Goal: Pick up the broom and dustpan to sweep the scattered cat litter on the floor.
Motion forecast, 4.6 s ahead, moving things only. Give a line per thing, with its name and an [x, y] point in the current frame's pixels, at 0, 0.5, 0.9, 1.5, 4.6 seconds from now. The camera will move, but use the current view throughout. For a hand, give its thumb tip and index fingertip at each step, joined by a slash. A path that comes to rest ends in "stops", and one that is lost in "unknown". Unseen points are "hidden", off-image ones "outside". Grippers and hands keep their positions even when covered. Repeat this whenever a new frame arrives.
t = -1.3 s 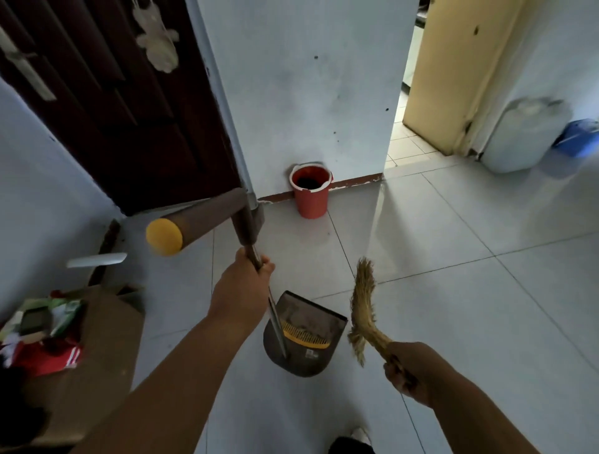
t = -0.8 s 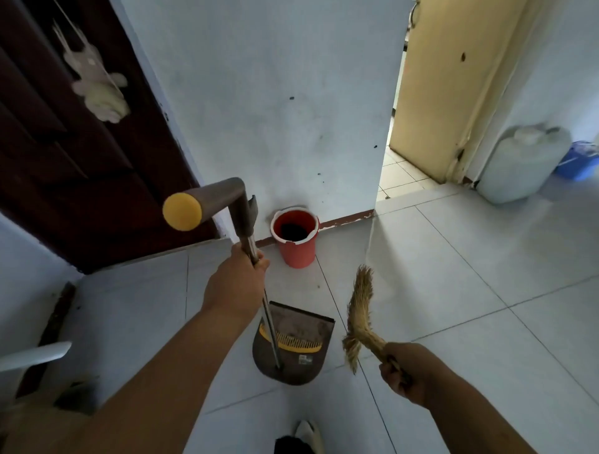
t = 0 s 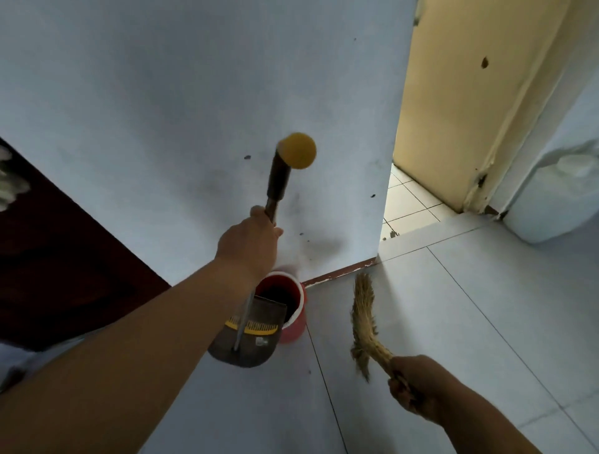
long-handled dustpan with yellow comb: [247, 328] [277, 271] [283, 247] [318, 231] [345, 246]
straw broom: [366, 332] [377, 264] [371, 243] [384, 230] [376, 225]
left hand: [281, 221]/[267, 221] [336, 187]/[330, 182] [337, 173]/[329, 169] [325, 140]/[308, 141] [334, 247]/[322, 252]
right hand: [392, 369]/[389, 376] [396, 292]/[390, 298] [388, 268]/[384, 270] [406, 244]/[406, 242] [375, 240]/[373, 243]

